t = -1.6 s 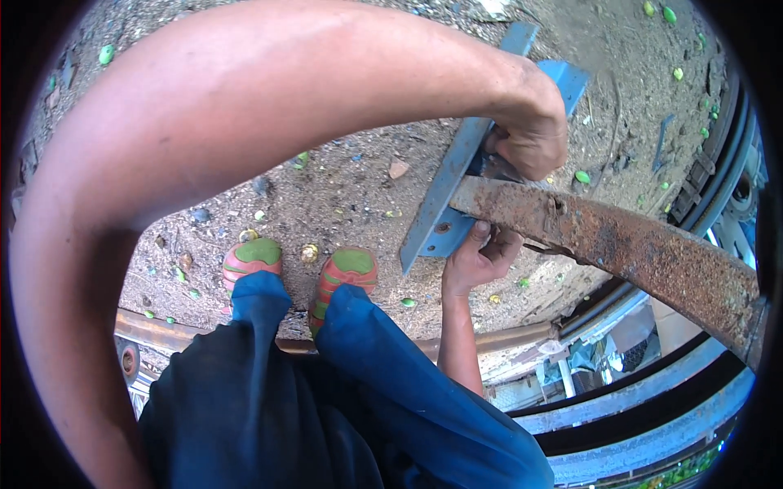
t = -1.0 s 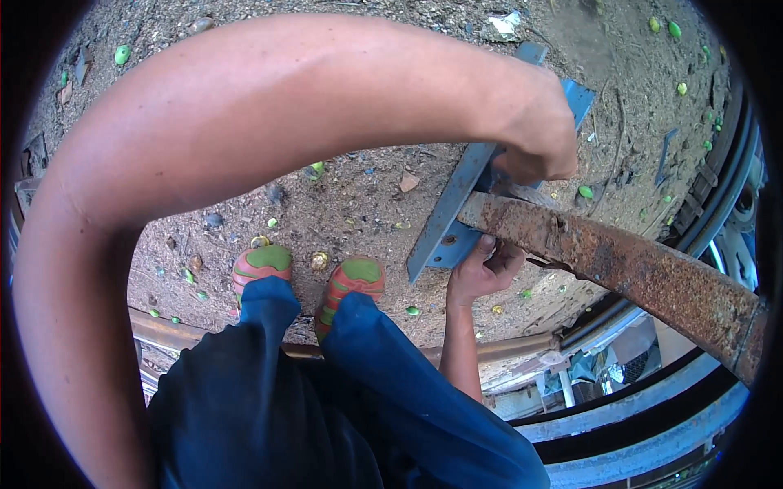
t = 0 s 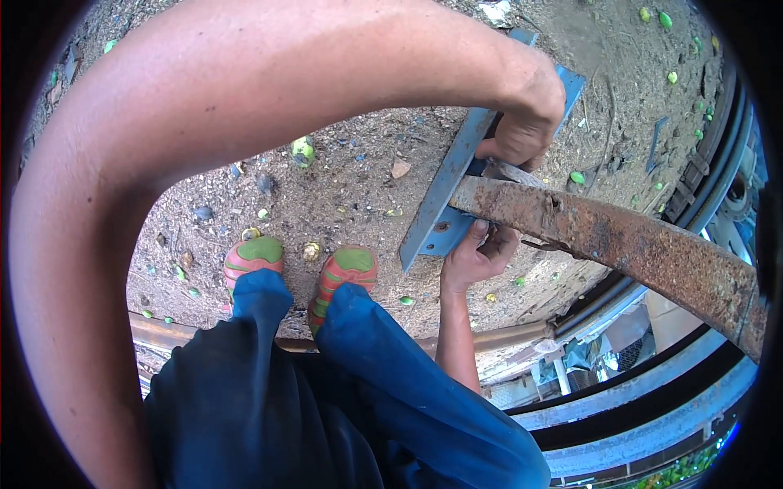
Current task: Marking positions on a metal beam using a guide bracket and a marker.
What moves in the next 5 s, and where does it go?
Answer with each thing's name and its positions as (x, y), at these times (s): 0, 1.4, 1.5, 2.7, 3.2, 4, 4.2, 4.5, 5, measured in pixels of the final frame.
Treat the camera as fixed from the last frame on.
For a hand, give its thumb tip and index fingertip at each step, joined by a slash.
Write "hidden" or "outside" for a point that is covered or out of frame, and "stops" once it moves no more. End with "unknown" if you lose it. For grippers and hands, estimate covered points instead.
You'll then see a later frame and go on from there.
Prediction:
dark blue square metal plate: hidden hidden hidden hidden (381, 118) (412, 189) (399, 186) (400, 177) (400, 171)
light blue square metal plate: hidden (486, 232) (487, 231) (477, 214) (478, 209) (468, 201) (470, 209) (474, 255) (469, 281)
left hand: (476, 147)/(519, 166) (489, 148)/(493, 145) (483, 147)/(499, 153) (559, 124)/(560, 106) (386, 119)/(417, 76) (413, 239)/(433, 158) (404, 240)/(422, 160) (407, 234)/(423, 149) (428, 180)/(431, 151)
right hand: (485, 220)/(496, 224) (483, 218)/(501, 218) (483, 217)/(503, 216) (477, 210)/(498, 208) (476, 213)/(496, 210) (440, 199)/(498, 203) (448, 207)/(497, 207) (456, 256)/(500, 245) (466, 272)/(475, 256)

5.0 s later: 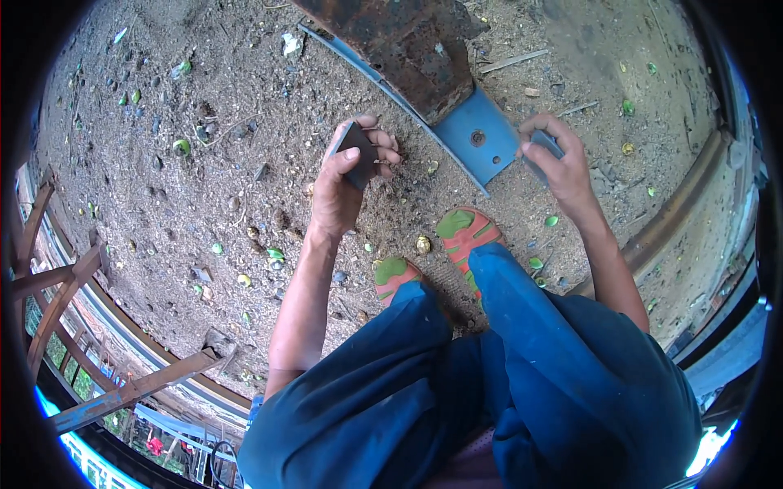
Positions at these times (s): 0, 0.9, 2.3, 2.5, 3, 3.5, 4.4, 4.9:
dark blue square metal plate: (355, 154) (448, 175) (460, 184) (464, 188) (457, 183) (413, 193) (399, 196) (398, 196)
light blue square metal plate: (542, 153) hidden hidden hidden (553, 163) (471, 118) (468, 110) (463, 108)
left hand: (350, 144)/(374, 121) (454, 190)/(456, 152) (464, 196)/(461, 165) (466, 199)/(465, 168) (460, 196)/(462, 165) (440, 209)/(439, 171) (424, 211)/(421, 178) (421, 210)/(419, 177)
right hand: (528, 149)/(523, 129) (509, 133)/(517, 123) (517, 144)/(523, 133) (519, 147)/(523, 133) (540, 169)/(547, 151) (449, 132)/(474, 96) (458, 123)/(474, 88) (455, 122)/(472, 86)

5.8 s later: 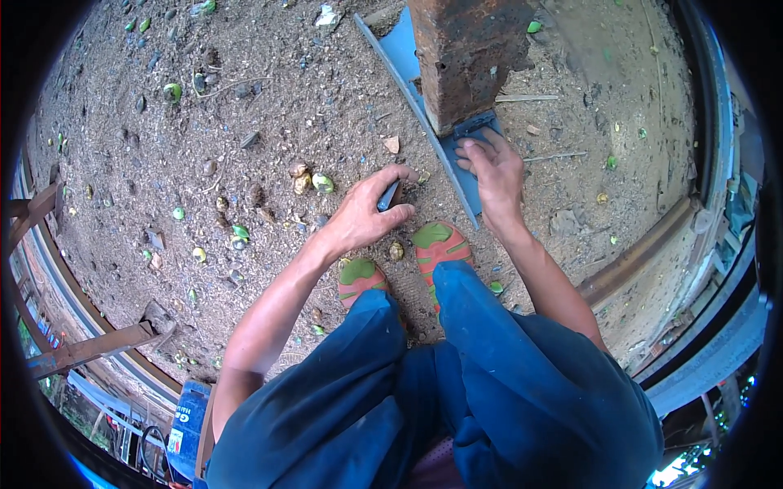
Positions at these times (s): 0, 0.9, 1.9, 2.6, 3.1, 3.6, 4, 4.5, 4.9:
dark blue square metal plate: (389, 196) (390, 194) (389, 191) (396, 162) (388, 151) hidden hidden hidden hidden
left hand: (409, 213)/(412, 180) (411, 212)/(413, 180) (409, 212)/(413, 178) (411, 200)/(400, 128) (411, 183)/(386, 124) (262, 56)/(227, 36) (254, 51)/(219, 38) (262, 48)/(226, 34) (260, 54)/(220, 33)
right hand: (465, 145)/(478, 130) (454, 164)/(478, 132) (465, 149)/(494, 116) (449, 146)/(493, 112) (456, 138)/(497, 110) (466, 143)/(519, 120) (469, 147)/(520, 125) (481, 151)/(518, 128) (478, 145)/(517, 125)

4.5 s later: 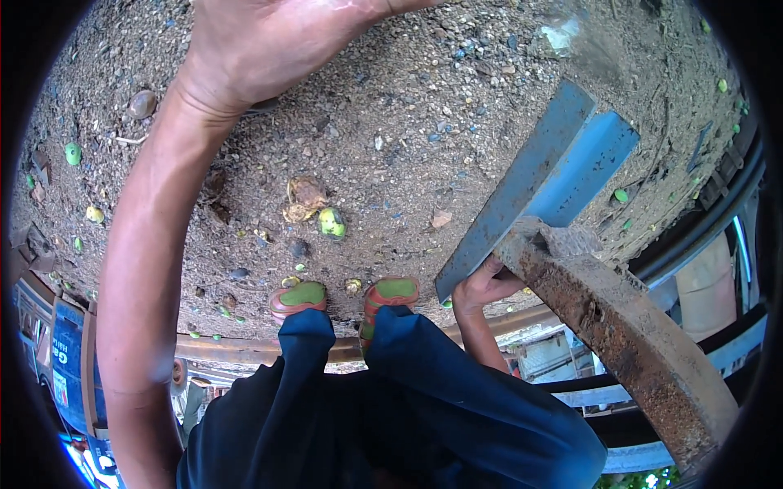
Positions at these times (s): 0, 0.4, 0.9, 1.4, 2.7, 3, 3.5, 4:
dark blue square metal plate: hidden hidden hidden hidden (487, 404) (517, 343) (399, 403) (376, 336)
right hand: (495, 250)/(532, 245) (501, 251)/(535, 245) (496, 250)/(535, 243) (495, 243)/(543, 241) (495, 219)/(537, 214) (473, 271)/(504, 262) (415, 321)/(413, 282) (380, 289)/(365, 272)

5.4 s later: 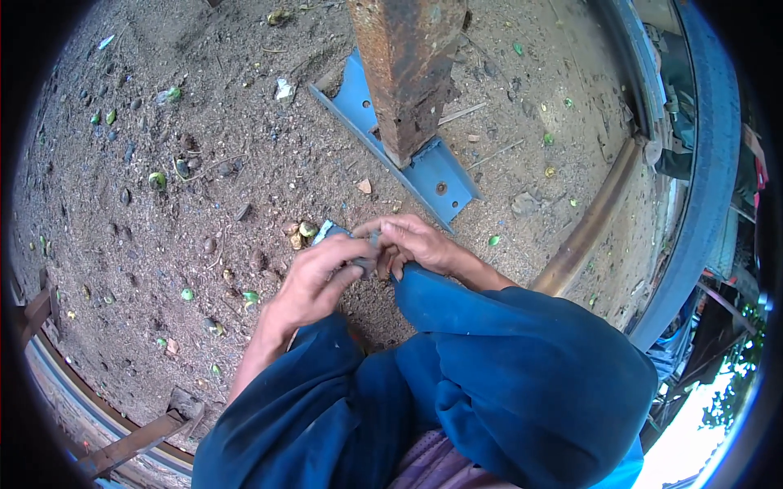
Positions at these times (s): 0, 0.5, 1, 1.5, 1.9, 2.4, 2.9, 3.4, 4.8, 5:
light blue square metal plate: (425, 152) (425, 152) (425, 152) (425, 152) (425, 152) (425, 152) (425, 152) (425, 152) (464, 136) (465, 136)
rusty gray square metal plate: (367, 251) (429, 191) (429, 180) (423, 175) (425, 171) (437, 173) (449, 171) (380, 251) (396, 230) (417, 212)
left hand: (361, 273)/(371, 252) (343, 252)/(342, 220) (335, 248)/(333, 220) (335, 248)/(334, 222) (336, 248)/(334, 223) (333, 248)/(330, 220) (336, 248)/(333, 221) (381, 258)/(376, 233) (404, 249)/(392, 207) (420, 230)/(421, 189)
right hand: (382, 224)/(359, 235) (422, 207)/(444, 176) (424, 195)/(442, 168) (445, 177)/(433, 167) (434, 180)/(432, 168) (442, 178)/(445, 169) (457, 169)/(448, 166) (393, 247)/(387, 234) (470, 168)/(473, 141) (425, 203)/(418, 198)

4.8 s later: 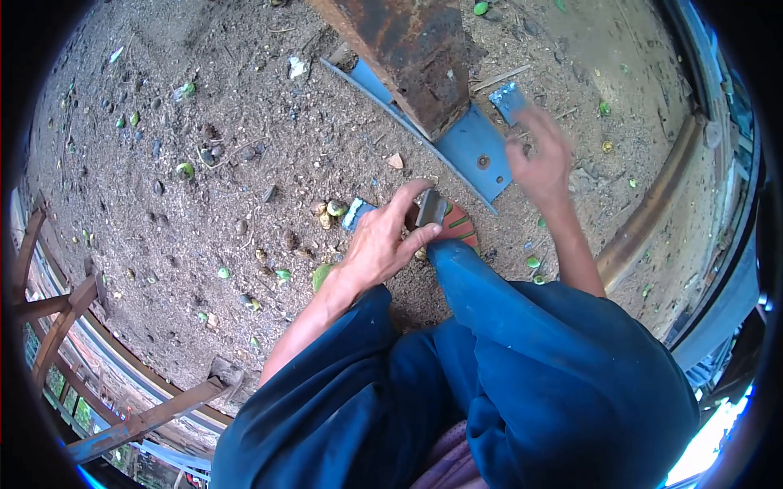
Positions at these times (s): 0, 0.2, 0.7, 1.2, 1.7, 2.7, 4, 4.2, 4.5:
light blue square metal plate: (508, 103) (509, 103) (509, 103) (509, 103) (509, 103) (509, 103) (507, 99) (540, 101) (495, 155)
rusty gray square metal plate: (429, 209) (452, 190) (471, 144) (453, 134) (454, 134) (455, 134) (344, 209) (334, 210) (335, 209)
left hand: (437, 231)/(424, 184) (454, 210)/(454, 165) (443, 200)/(444, 142) (408, 202)/(402, 155) (399, 205)/(391, 164) (384, 208)/(375, 170) (343, 212)/(347, 203) (333, 210)/(337, 201) (333, 211)/(335, 201)
right hand: (514, 140)/(516, 108) (463, 179)/(457, 173) (469, 143)/(462, 138) (454, 140)/(466, 125) (448, 144)/(453, 121) (448, 145)/(451, 121) (502, 114)/(520, 82) (531, 113)/(540, 104) (509, 145)/(487, 155)

